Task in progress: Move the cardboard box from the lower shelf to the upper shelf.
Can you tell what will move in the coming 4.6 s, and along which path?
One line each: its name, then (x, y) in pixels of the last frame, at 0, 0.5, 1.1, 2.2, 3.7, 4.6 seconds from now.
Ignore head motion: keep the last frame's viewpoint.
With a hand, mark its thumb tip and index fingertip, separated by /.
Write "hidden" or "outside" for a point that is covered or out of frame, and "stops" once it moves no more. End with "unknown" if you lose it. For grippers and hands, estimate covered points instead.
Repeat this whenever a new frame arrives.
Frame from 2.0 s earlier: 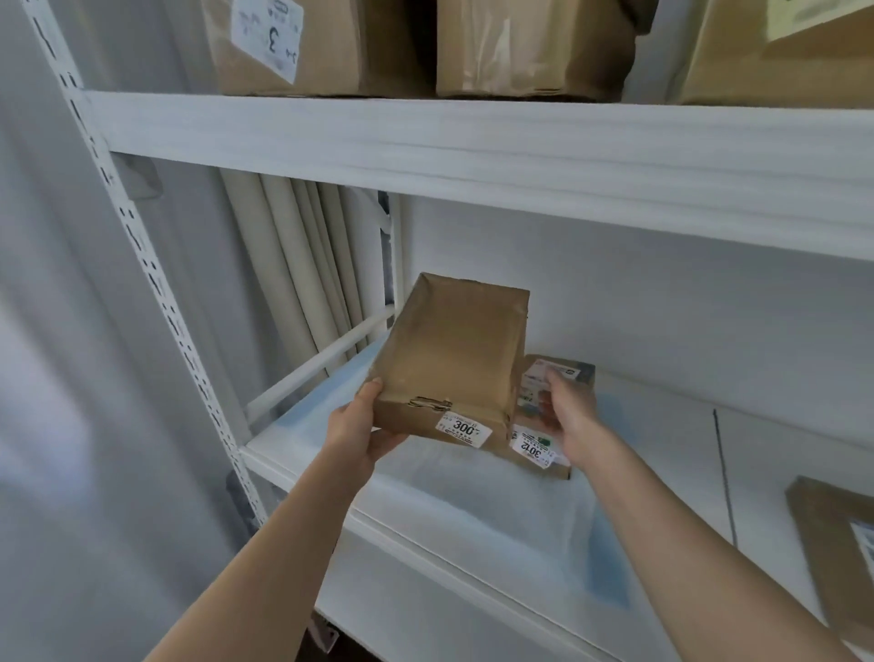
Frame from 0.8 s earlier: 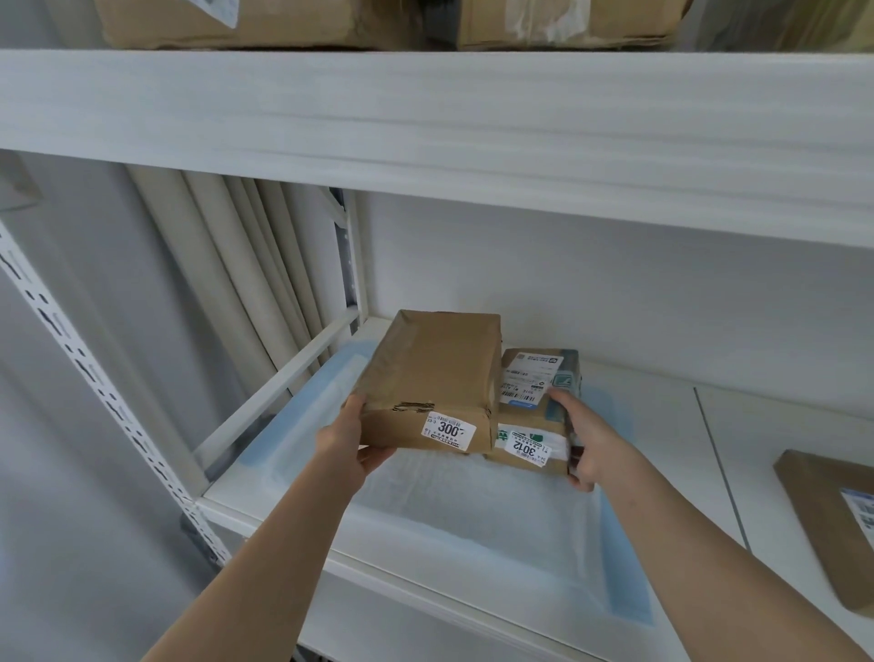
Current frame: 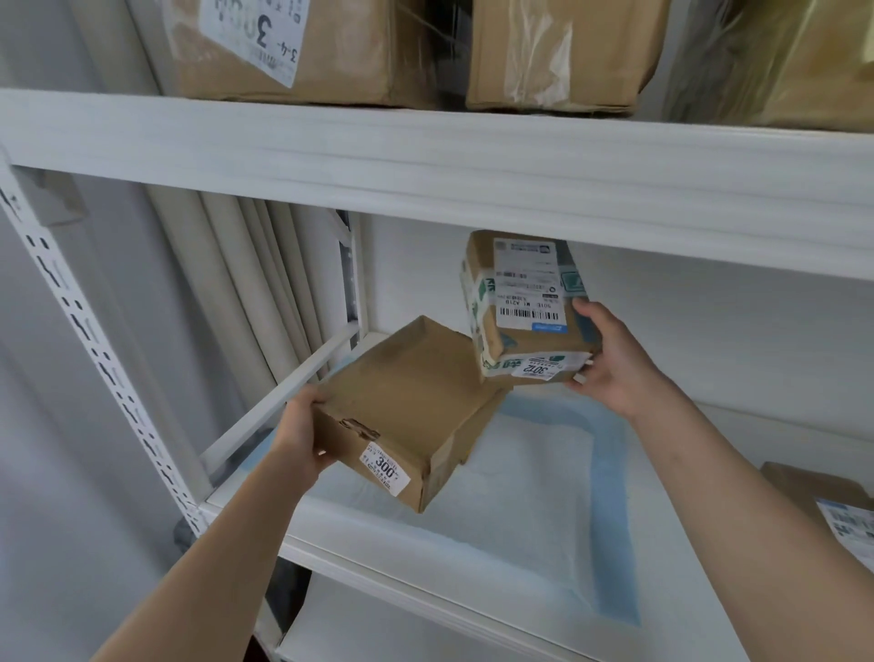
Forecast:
large flat cardboard box with 300 sticker: (407, 407) (394, 450) (435, 419) (540, 429) (551, 441) (551, 437)
cardboard box with green and white tape: (527, 306) (460, 354) (480, 317) (561, 329) (583, 357) (574, 351)
cardboard box with yellow tape: hidden hidden hidden (436, 390) (457, 391) (429, 365)
left hand: (331, 395)/(332, 399) (320, 410)/(324, 408) (365, 395)/(367, 396) (460, 404)/(458, 405) (469, 400)/(416, 390) (404, 366)/(384, 368)
right hand: (567, 306)/(557, 318) (510, 317)/(497, 341) (540, 370)/(530, 373) (582, 414)/(576, 406) (613, 454)/(614, 419) (604, 444)/(594, 413)

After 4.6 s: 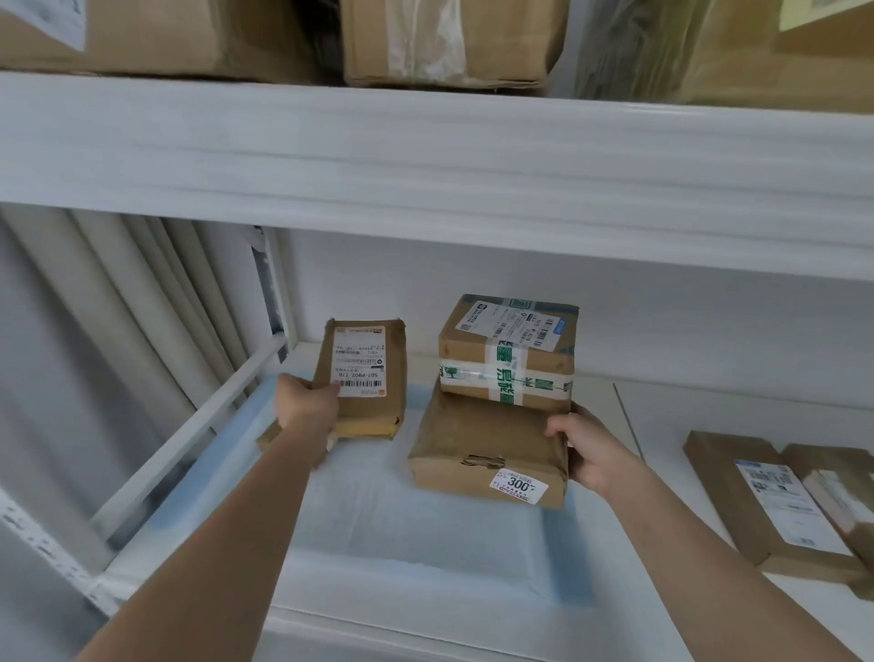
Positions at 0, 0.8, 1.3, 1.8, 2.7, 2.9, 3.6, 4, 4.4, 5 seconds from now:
large flat cardboard box with 300 sticker: (492, 450) (431, 486) (429, 489) (430, 511) stops
cardboard box with green and white tape: (509, 349) (445, 388) (454, 393) (455, 369) stops
cardboard box with yellow tape: (362, 377) (304, 381) (330, 385) (381, 434) (446, 445) (441, 450) (436, 441) (435, 441) (432, 444) (421, 452)
left hand: (334, 381)/(311, 387) (262, 405)/(240, 412) (278, 409)/(262, 413) (323, 416)/(322, 412) (397, 409)/(396, 409) (393, 410)/(394, 416) (369, 368)/(410, 400) (376, 367)/(413, 390) (367, 372)/(383, 390) (449, 387)/(481, 384)
right hand: (547, 438)/(535, 407) (481, 472)/(471, 438) (495, 478)/(486, 463) (510, 438)/(501, 443) (501, 442)/(489, 463) (503, 433)/(496, 467) (505, 392)/(477, 400) (498, 395)/(476, 401) (501, 401)/(492, 398) (576, 432)/(564, 428)

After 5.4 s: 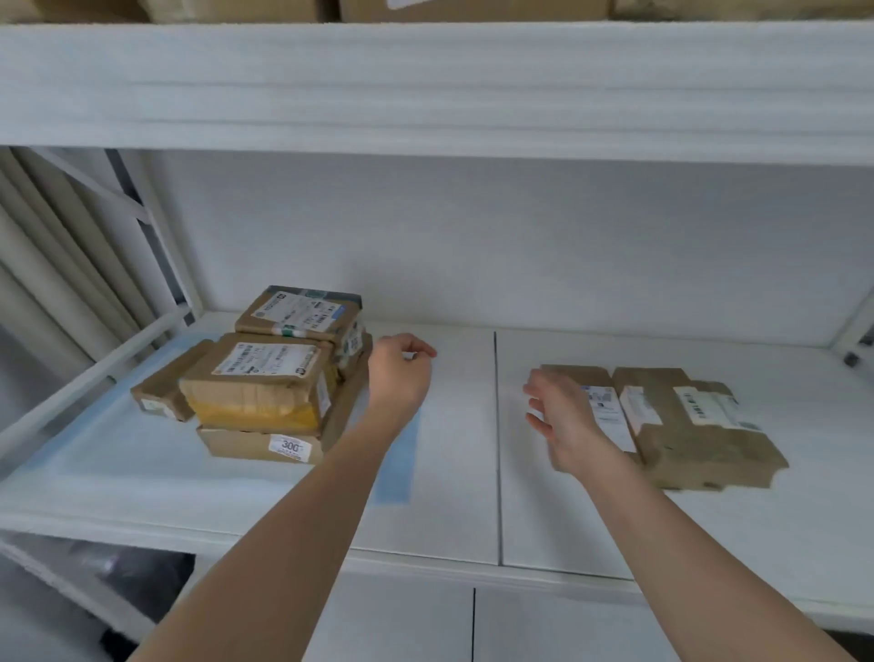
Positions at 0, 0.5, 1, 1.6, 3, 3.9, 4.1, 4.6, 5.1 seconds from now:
flat cardboard box with white and blue label: (598, 410) (598, 410) (590, 420) (577, 434) outside hidden hidden hidden hidden
taped cardboard box with two small labels: (669, 426) (669, 426) (668, 428) (644, 421) (616, 522) hidden hidden outside outside
left hand: (409, 362)/(433, 359) (536, 430)/(534, 430) (564, 443)/(557, 446) (583, 451)/(569, 458) outside unknown
right hand: (528, 382)/(530, 379) (671, 424)/(710, 409) (669, 447)/(710, 442) (685, 441)/(678, 402) (783, 630)/(694, 589) unknown

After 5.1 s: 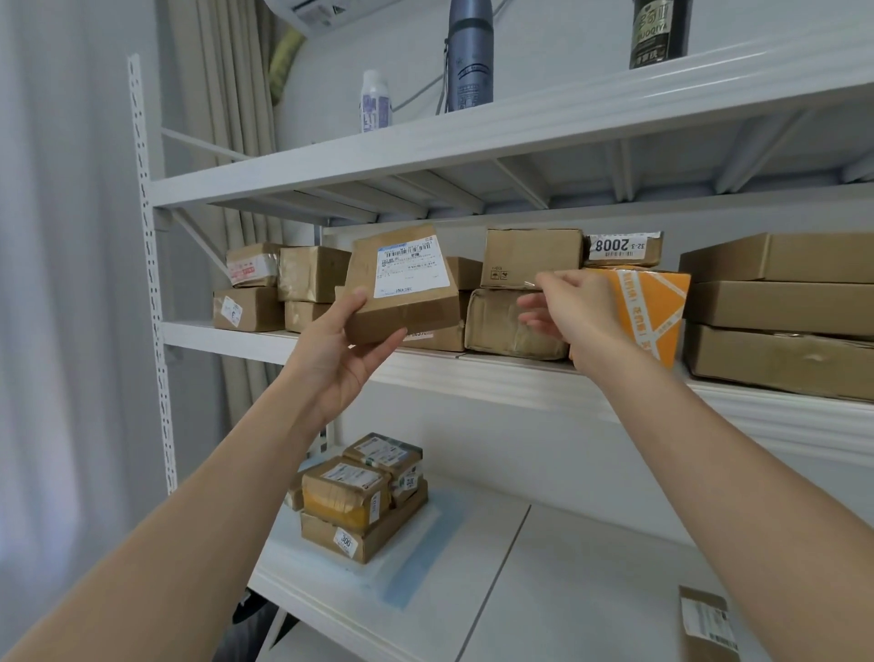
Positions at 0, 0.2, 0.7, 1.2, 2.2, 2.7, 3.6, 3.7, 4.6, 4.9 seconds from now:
flat cardboard box with white and blue label: (402, 283) (404, 270) (406, 253) (417, 243) stops
small narrow cardboard box with white label: (707, 627) (707, 627) (707, 627) (707, 627) (707, 627) (707, 627) (709, 644) (687, 637) (476, 540) (357, 507)
left hand: (371, 292)/(377, 298) (372, 281)/(378, 287) (364, 228)/(389, 254) (389, 248)/(385, 237) (467, 390)/(478, 401) (596, 535)/(600, 534) (618, 605)/(621, 604) (614, 604)/(616, 604) (448, 498)/(445, 508) (331, 486)/(337, 488)
right hand: (542, 280)/(538, 276) (522, 267)/(519, 253) (435, 244)/(439, 220) (459, 246)/(454, 217) (537, 397)/(506, 398) (684, 551)/(659, 538) (684, 654)/(720, 624) (680, 639)/(699, 623) (504, 577)/(487, 525) (381, 547)/(375, 492)

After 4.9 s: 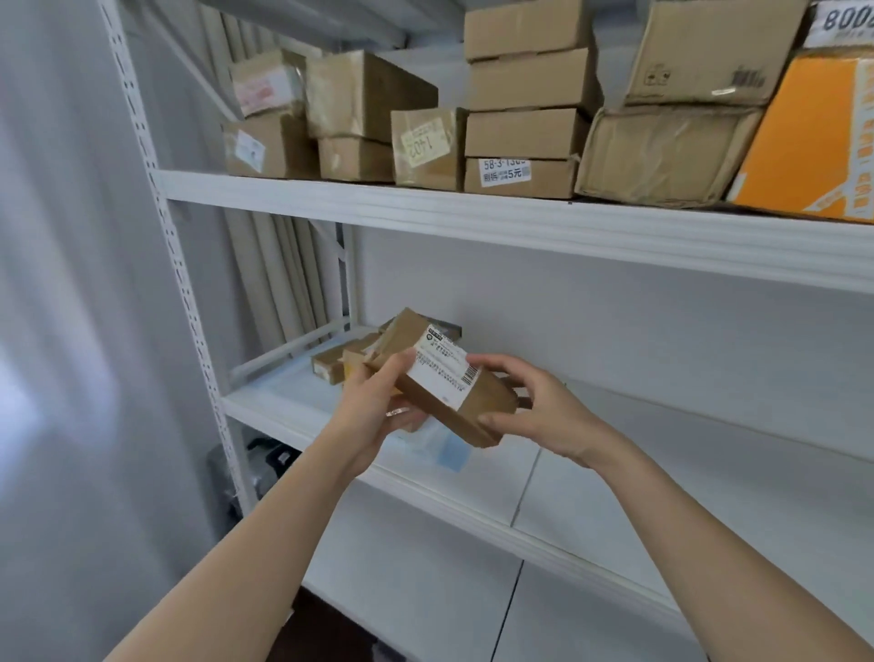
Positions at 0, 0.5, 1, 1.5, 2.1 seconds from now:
small narrow cardboard box with white label: (441, 377) (323, 352) (299, 232) (358, 100) (377, 34)
left hand: (414, 354)/(416, 357) (346, 351)/(324, 324) (300, 231)/(309, 219) (356, 113)/(342, 76) (365, 38)/(367, 21)
right hand: (478, 417)/(467, 361) (336, 351)/(351, 326) (334, 256)/(330, 202) (379, 103)/(381, 74) (386, 54)/outside

